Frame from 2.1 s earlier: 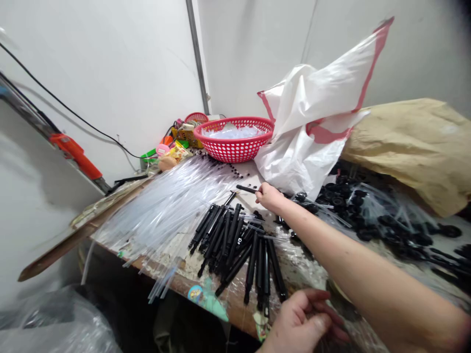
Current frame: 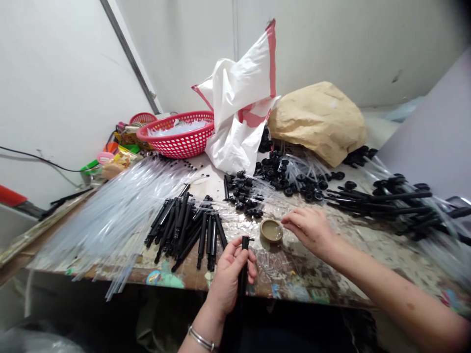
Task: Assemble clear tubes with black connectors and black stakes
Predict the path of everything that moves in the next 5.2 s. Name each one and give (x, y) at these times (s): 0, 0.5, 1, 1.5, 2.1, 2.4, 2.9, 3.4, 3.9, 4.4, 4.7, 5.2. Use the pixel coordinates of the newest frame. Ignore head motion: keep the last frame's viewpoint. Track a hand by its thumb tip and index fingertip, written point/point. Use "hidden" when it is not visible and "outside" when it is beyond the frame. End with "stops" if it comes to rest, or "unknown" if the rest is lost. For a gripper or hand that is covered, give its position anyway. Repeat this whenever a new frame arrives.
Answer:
black stake: (243, 273) (243, 272) (240, 272) (239, 271) (240, 272) (241, 271) (240, 270) (231, 223) (199, 228) hidden hidden hidden
short clear tube: (278, 222) (268, 237) (257, 238) (256, 240) (255, 244) (255, 243) (253, 243) (243, 198) hidden hidden hidden hidden
black stake: (182, 194) (182, 194) (182, 194) (182, 194) (182, 194) (182, 194) (182, 194) (182, 194) (182, 194) (183, 199) (191, 183) (273, 260)
left hand: (246, 249)/(246, 242) (248, 250)/(250, 244) (242, 249)/(246, 246) (241, 248)/(246, 247) (243, 250)/(249, 250) (245, 250)/(253, 260) (245, 250)/(251, 261) (246, 257)/(248, 238) (243, 259)/(247, 243) (240, 260)/(251, 243) (241, 257)/(251, 245) (227, 242)/(245, 241)
right hand: (283, 223)/(281, 225) (277, 234)/(273, 239) (267, 239)/(263, 239) (266, 240)/(263, 240) (260, 245)/(257, 250) (260, 244)/(258, 249) (256, 246)/(257, 254) (249, 201)/(246, 202) (203, 201)/(205, 200) (183, 195)/(186, 192) (200, 182)/(200, 183) (271, 231)/(288, 243)

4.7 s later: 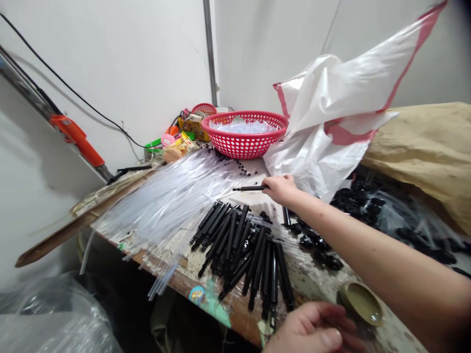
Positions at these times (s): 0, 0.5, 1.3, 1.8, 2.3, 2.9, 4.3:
black stake: (252, 188) outside (344, 347) (339, 346) stops
short clear tube: hidden hidden (439, 301) (412, 276) (383, 323) (377, 300) (378, 319)
left hand: (348, 343)/(347, 316) (316, 301)/(338, 306) (359, 339)/(349, 304) (357, 337)/(339, 298) (358, 339)/(342, 301) (358, 339)/(338, 296) (356, 338)/(342, 302)
right hand: (263, 191)/(261, 191) (456, 351)/outside (448, 300)/(435, 297) (440, 297)/(418, 286) (400, 340)/(383, 332) (388, 305)/(385, 314) (402, 331)/(383, 324)

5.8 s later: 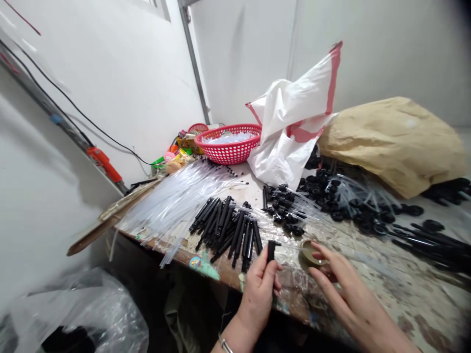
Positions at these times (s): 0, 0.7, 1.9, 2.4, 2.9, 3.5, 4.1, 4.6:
black stake: (269, 268) (218, 212) hidden hidden hidden hidden hidden hidden
black stake: (265, 198) (265, 198) (259, 187) (257, 205) (286, 263) (290, 267) (284, 267) (281, 268)
short clear tube: hidden hidden hidden hidden (356, 251) (328, 247) (314, 251) (300, 246)
left hand: (274, 260)/(271, 243) (227, 212)/(217, 199) (221, 217)/(214, 205) (231, 236)/(224, 219) (292, 266)/(294, 257) (294, 263)/(285, 242) (290, 263)/(282, 242) (287, 263)/(281, 244)

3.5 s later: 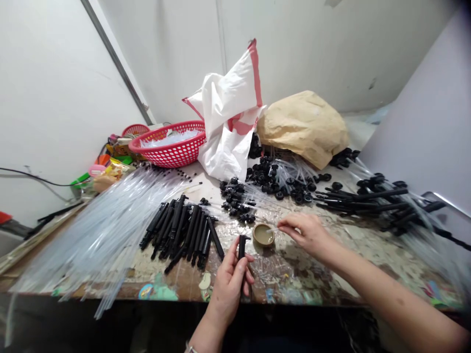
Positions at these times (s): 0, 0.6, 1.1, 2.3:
short clear tube: (274, 230) (260, 240) (248, 239) (247, 244)
right hand: (281, 226)/(279, 228) (267, 238)/(264, 241) (260, 240)/(257, 242) (252, 244)/(250, 252)

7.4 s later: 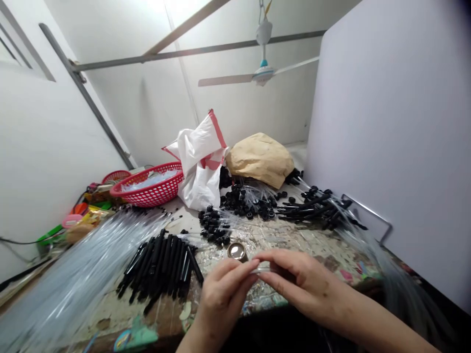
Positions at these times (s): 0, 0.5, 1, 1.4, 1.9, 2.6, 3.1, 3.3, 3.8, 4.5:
long clear tube: (261, 269) (214, 276) (222, 273) (219, 272) (227, 278) (259, 251) (265, 251) (265, 248) (256, 270) (250, 271)
black connector with short clear tube: hidden (221, 225) (215, 224) (205, 216) (200, 271) (210, 275) stops
left hand: (250, 279)/(262, 262) (207, 269)/(210, 258) (215, 275)/(222, 267) (209, 274)/(202, 258) (203, 273)/(203, 260) (221, 278)/(215, 264) (221, 278)/(219, 267) (220, 278)/(218, 266) (210, 275)/(212, 266) (209, 278)/(211, 268)
right hand: (263, 273)/(251, 266) (238, 229)/(237, 226) (230, 222)/(232, 228) (225, 217)/(226, 222) (227, 235)/(224, 232) (248, 253)/(247, 254) (247, 249)/(248, 252) (248, 245)/(247, 247) (239, 270)/(236, 273) (234, 272)/(229, 274)

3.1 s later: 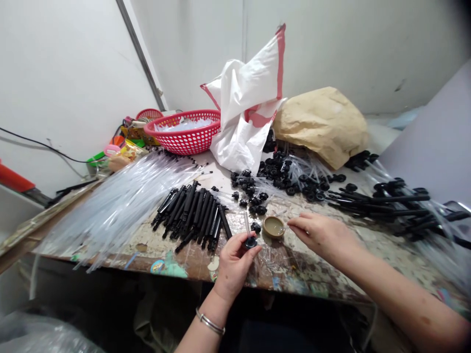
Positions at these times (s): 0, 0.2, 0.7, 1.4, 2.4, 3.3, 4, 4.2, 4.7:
long clear tube: (316, 235) (321, 233) (311, 256) (300, 254) (298, 262) (272, 264) (276, 262) (285, 258) (306, 258)
black connector with short clear tube: (250, 242) (249, 240) (250, 242) (249, 243) (258, 251) (247, 251) (248, 253) (251, 252) (259, 251)
black stake with short clear tube: hidden hidden hidden hidden hidden (201, 212) (210, 188) (254, 204) (308, 227)
left hand: (258, 247)/(255, 234) (256, 247)/(253, 233) (248, 242)/(247, 232) (248, 245)/(247, 234) (260, 254)/(259, 242) (260, 263)/(258, 244) (261, 263)/(260, 246) (260, 259)/(259, 246) (262, 257)/(260, 241)
right hand: (292, 226)/(288, 229) (297, 223)/(291, 224) (288, 249)/(280, 250) (279, 248)/(270, 247) (271, 254)/(268, 263) (195, 202)/(202, 193) (206, 191)/(205, 183) (235, 181)/(233, 177) (294, 224)/(291, 225)

